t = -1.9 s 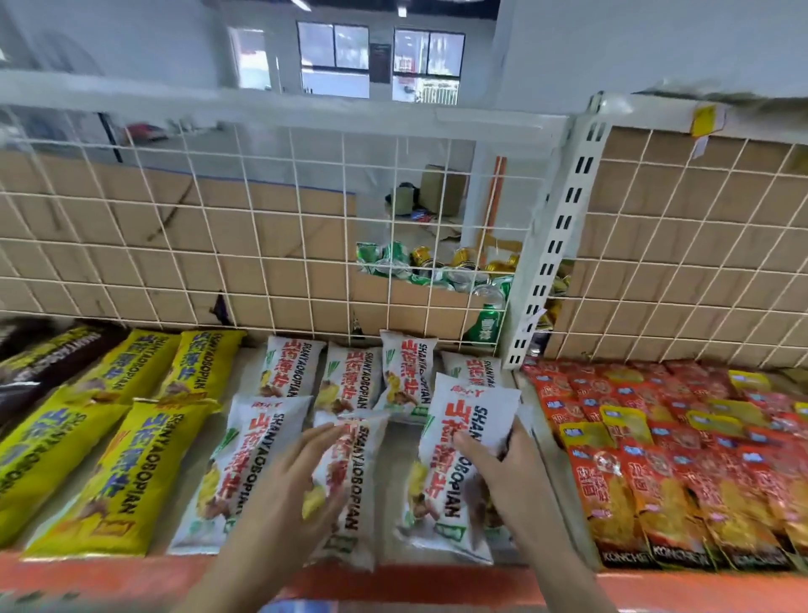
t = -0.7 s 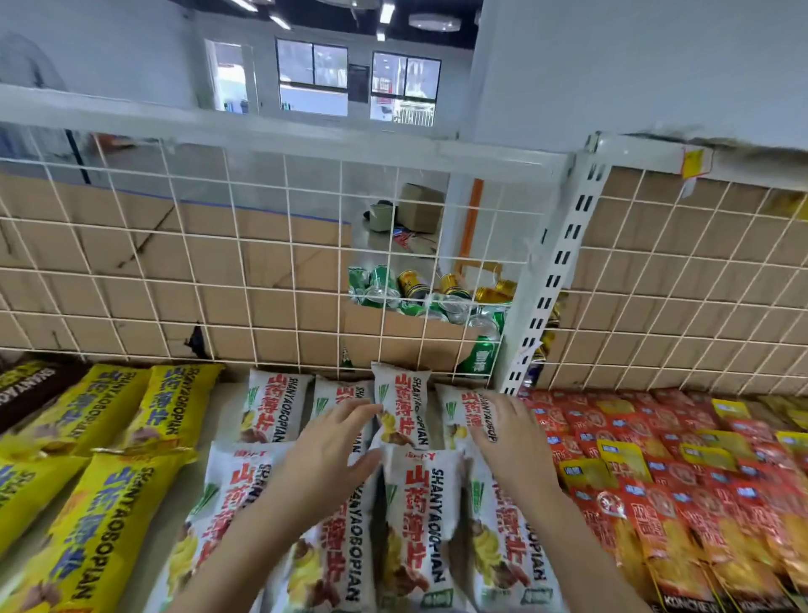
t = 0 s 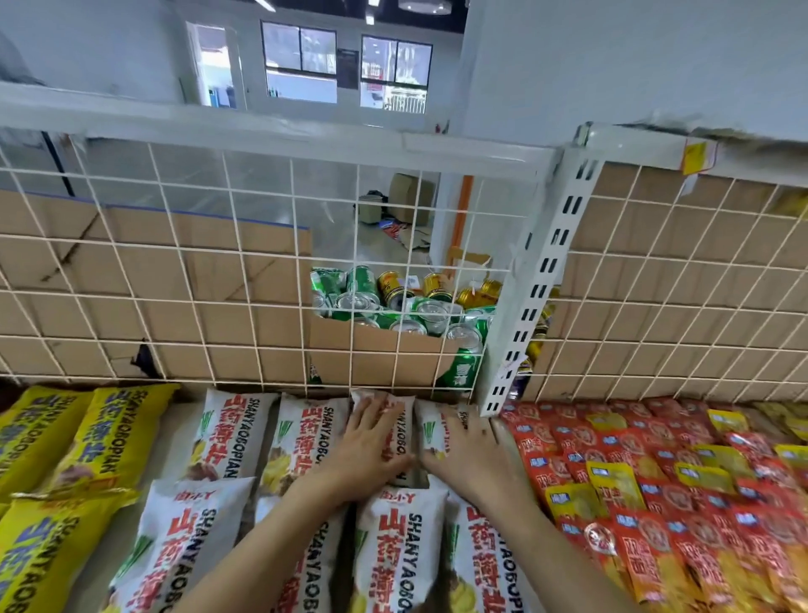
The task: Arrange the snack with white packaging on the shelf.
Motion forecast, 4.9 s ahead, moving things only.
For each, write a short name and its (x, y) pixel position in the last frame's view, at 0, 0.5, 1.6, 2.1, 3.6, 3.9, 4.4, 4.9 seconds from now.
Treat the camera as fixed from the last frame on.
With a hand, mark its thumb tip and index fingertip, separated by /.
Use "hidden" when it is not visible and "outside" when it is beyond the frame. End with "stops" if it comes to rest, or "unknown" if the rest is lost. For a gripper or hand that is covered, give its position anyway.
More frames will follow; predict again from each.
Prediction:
white snack bag: (396, 556) (396, 556) (396, 556) (396, 556) (396, 556) (396, 556) (396, 556) (393, 604)
white snack bag: (486, 560) (486, 560) (486, 560) (486, 560) (486, 560) (486, 560) (486, 560) (485, 577)
left hand: (415, 449)/(401, 391) (425, 446)/(402, 386) (270, 427)/(250, 383) (260, 435)/(261, 391) (346, 471)/(326, 394) (346, 465)/(325, 393) (392, 454)/(381, 393) (464, 572)/(434, 477)
right hand: (418, 445)/(444, 398) (415, 448)/(437, 392) (334, 441)/(341, 394) (258, 463)/(293, 395) (340, 459)/(360, 395) (340, 445)/(356, 395) (472, 447)/(481, 413) (469, 546)/(519, 475)

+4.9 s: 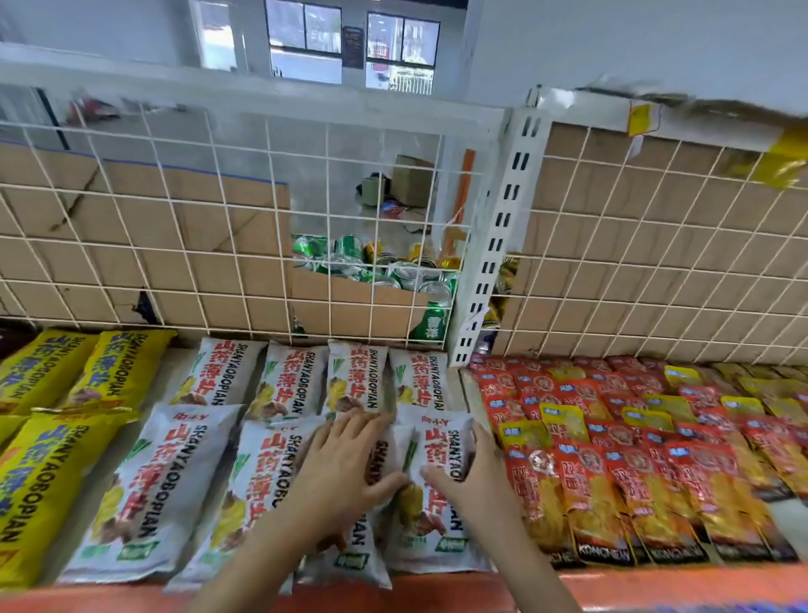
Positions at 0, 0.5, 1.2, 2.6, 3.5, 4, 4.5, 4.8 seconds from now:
white snack bag: (353, 502) (338, 491) (341, 497) (341, 488) (342, 476) (336, 472) (335, 478) (324, 495)
left hand: (410, 470)/(397, 405) (381, 440)/(369, 396) (414, 400)/(412, 407) (350, 397)/(341, 404) (345, 393)/(337, 403) (361, 392)/(347, 394) (334, 380)/(335, 380) (266, 411)/(271, 387)
right hand: (421, 460)/(474, 408) (420, 463)/(466, 400) (455, 458)/(461, 420) (332, 492)/(357, 432) (289, 528)/(367, 440) (292, 501)/(346, 431) (295, 513)/(349, 437) (332, 539)/(369, 456)

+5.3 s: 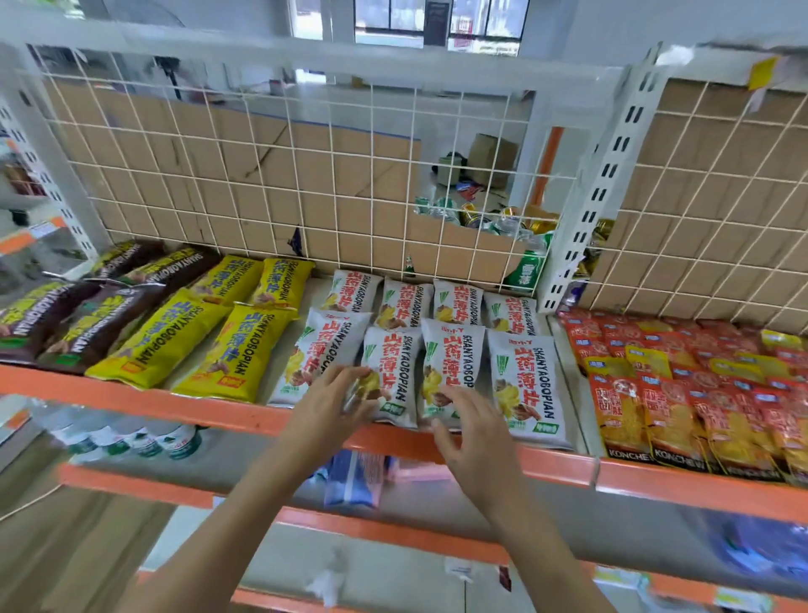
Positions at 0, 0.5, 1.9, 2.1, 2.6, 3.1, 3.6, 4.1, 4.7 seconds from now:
left hand: (379, 398)/(369, 367) (389, 425)/(379, 376) (403, 386)/(406, 332) (407, 390)/(412, 373) (414, 420)/(416, 375) (427, 400)/(431, 343) (424, 412)/(430, 352) (345, 371)/(333, 334) (351, 389)/(325, 321)
right hand: (432, 415)/(434, 384) (372, 362)/(404, 334) (414, 315)/(410, 304) (398, 313)/(396, 316) (401, 317)/(412, 326) (453, 315)/(462, 311) (439, 329)/(446, 323) (367, 305)/(364, 301) (339, 306)/(353, 315)

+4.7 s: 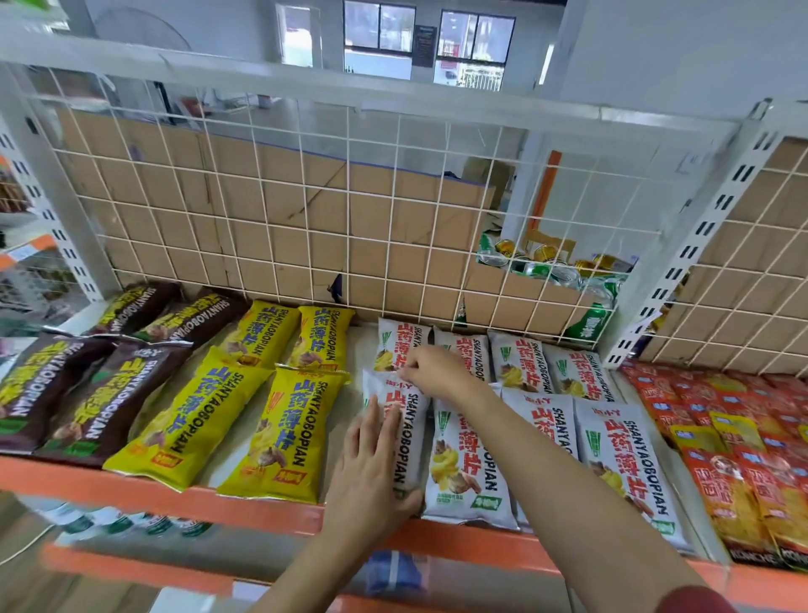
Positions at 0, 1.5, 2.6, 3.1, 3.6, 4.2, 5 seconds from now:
white snack bag: (545, 449) (545, 449) (545, 449) (544, 456) (539, 453) (510, 457) (510, 457)
left hand: (425, 476)/(393, 394) (415, 464)/(349, 393) (474, 490)/(472, 438) (521, 505)/(498, 471) (518, 508)/(494, 465) (366, 432)/(356, 395) (265, 353)/(273, 327)
right hand: (396, 368)/(412, 379) (363, 369)/(372, 375) (500, 401)/(494, 378) (524, 460)/(531, 413) (521, 461)/(538, 413) (472, 429)/(482, 384) (298, 345)/(315, 314)

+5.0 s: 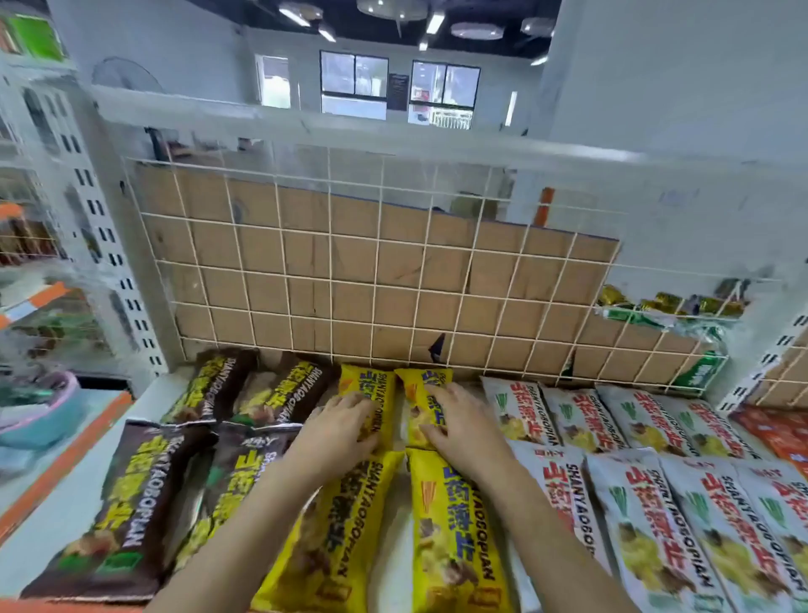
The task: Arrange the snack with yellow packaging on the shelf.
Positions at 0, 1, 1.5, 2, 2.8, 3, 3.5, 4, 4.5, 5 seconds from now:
yellow snack bag: (457, 537) (457, 537) (457, 537) (458, 550) (454, 531) (455, 519) (448, 516) (447, 513) (443, 510) (451, 520)
yellow snack bag: (335, 531) (335, 531) (335, 531) (333, 544) (341, 517) (343, 504) (353, 511) (347, 523) (347, 523) (340, 520)
left hand: (382, 430)/(379, 397) (402, 409)/(394, 369) (395, 397)/(387, 367) (393, 434)/(383, 401) (366, 523)/(339, 448) (369, 506)/(341, 441) (390, 464)/(387, 440) (430, 422)/(428, 431) (425, 418)/(428, 426) (361, 418)/(356, 418)
right hand: (420, 418)/(427, 380) (409, 410)/(417, 370) (407, 400)/(416, 370) (430, 450)/(442, 414) (416, 568)/(438, 485) (420, 537)/(440, 468) (403, 562)/(434, 476) (394, 563)/(473, 481) (397, 560)/(469, 476) (316, 579)/(345, 512)

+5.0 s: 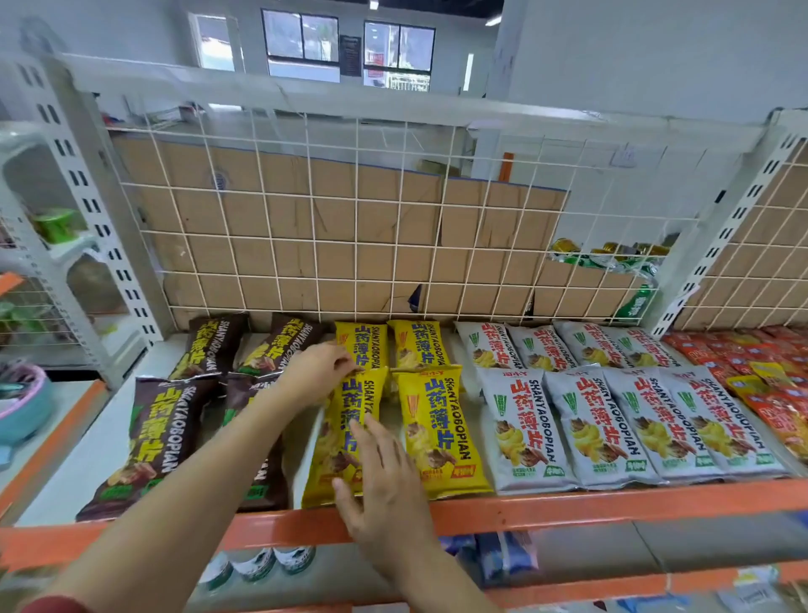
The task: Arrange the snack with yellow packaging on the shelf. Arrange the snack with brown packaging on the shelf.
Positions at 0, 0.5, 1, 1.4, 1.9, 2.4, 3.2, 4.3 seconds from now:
yellow snack bag: (347, 436) (348, 426) (356, 429) (359, 429) (364, 426) stops
left hand: (354, 360)/(349, 363) (354, 364)/(354, 369) (358, 364)/(361, 362) (357, 364)/(363, 362) (239, 433)/(240, 411) outside/(66, 577) (94, 398)/(107, 370) (242, 356)/(235, 320)
right hand: (334, 477)/(351, 428) (296, 497)/(357, 415) (291, 514)/(368, 425) (304, 502)/(367, 426) (440, 494)/(452, 446) (409, 599)/(409, 524) (224, 414)/(258, 376) (241, 361)/(262, 316)

